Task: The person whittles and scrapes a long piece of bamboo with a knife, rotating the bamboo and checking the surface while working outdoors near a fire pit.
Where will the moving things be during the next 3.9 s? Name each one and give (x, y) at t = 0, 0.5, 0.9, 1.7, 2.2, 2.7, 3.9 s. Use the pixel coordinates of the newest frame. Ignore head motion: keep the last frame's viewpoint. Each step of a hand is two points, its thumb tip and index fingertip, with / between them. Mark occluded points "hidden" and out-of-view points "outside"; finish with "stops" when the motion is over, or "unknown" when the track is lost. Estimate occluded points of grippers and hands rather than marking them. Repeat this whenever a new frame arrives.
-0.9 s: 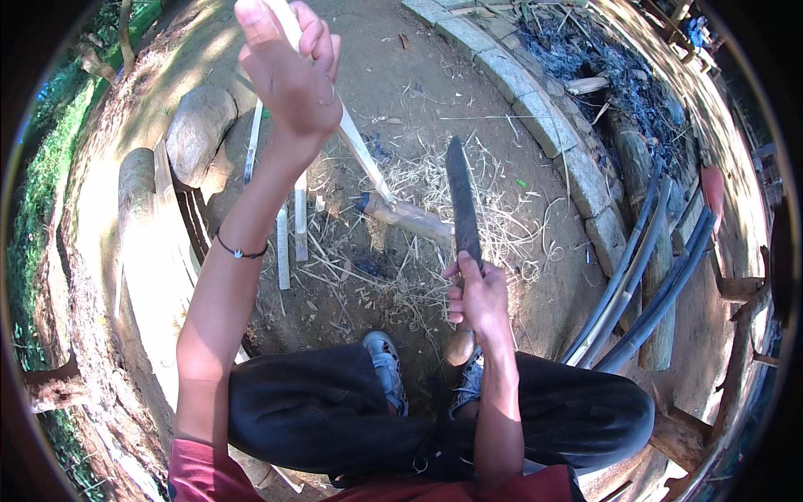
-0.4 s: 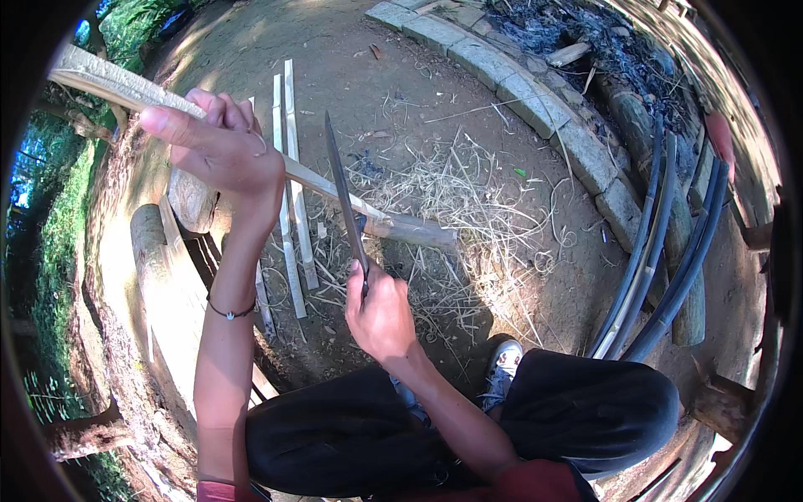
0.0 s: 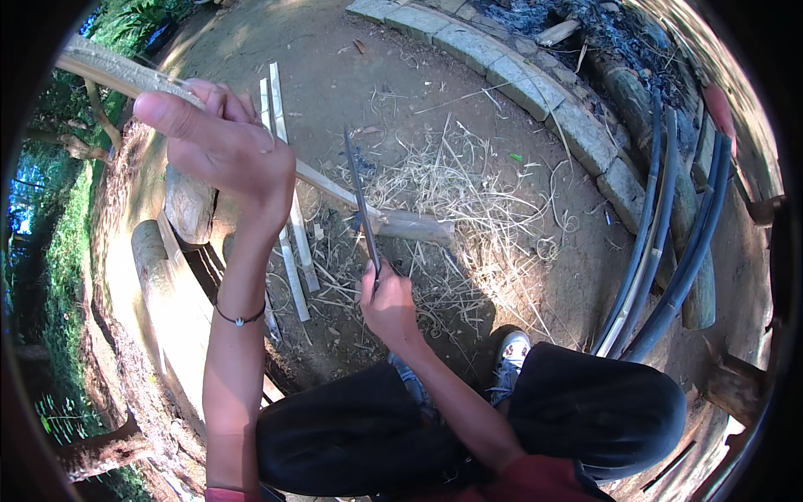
long pale bamboo strip: (296, 167) (272, 156) (268, 156) (287, 159) (280, 163) (287, 158) (259, 150)
large knife with wooden handle: (366, 226) (388, 244) (396, 248) (400, 260) (395, 270) (393, 265) (364, 242)
left hand: (156, 106)/(214, 109) (126, 110)/(196, 113) (126, 108)/(190, 116) (161, 54)/(215, 74) (158, 61)/(217, 79) (158, 63)/(215, 78) (113, 130)/(210, 107)
right hand: (371, 271)/(375, 276) (389, 277)/(393, 279) (389, 282)/(395, 289) (399, 293)/(405, 298) (394, 292)/(400, 299) (391, 293)/(395, 300) (367, 285)/(369, 291)

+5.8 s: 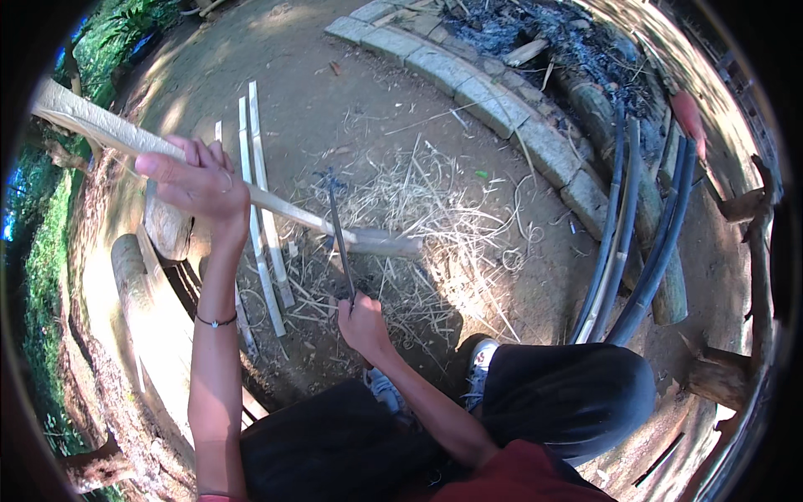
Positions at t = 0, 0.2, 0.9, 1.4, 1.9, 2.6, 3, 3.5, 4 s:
long pale bamboo strip: (252, 193) (270, 200) (270, 193) (290, 197) (277, 192) (269, 203) (247, 194) stops
large knife with wooden handle: (344, 257) (320, 247) (323, 253) (334, 257) (348, 264) (328, 257) (350, 261) (350, 253) (315, 234)
left hand: (139, 160)/(194, 153) (156, 155)/(212, 146) (155, 147)/(205, 147) (171, 136)/(233, 130) (162, 141)/(211, 137) (152, 158)/(210, 154) (131, 166)/(197, 160) (144, 158)/(216, 132) (158, 157)/(201, 157)
right hand: (342, 299)/(345, 301) (330, 299)/(335, 298) (332, 300)/(330, 294) (340, 307)/(338, 293) (349, 302)/(346, 302) (336, 306)/(335, 290) (354, 290)/(357, 280) (354, 277)/(353, 250) (327, 280)/(335, 227)

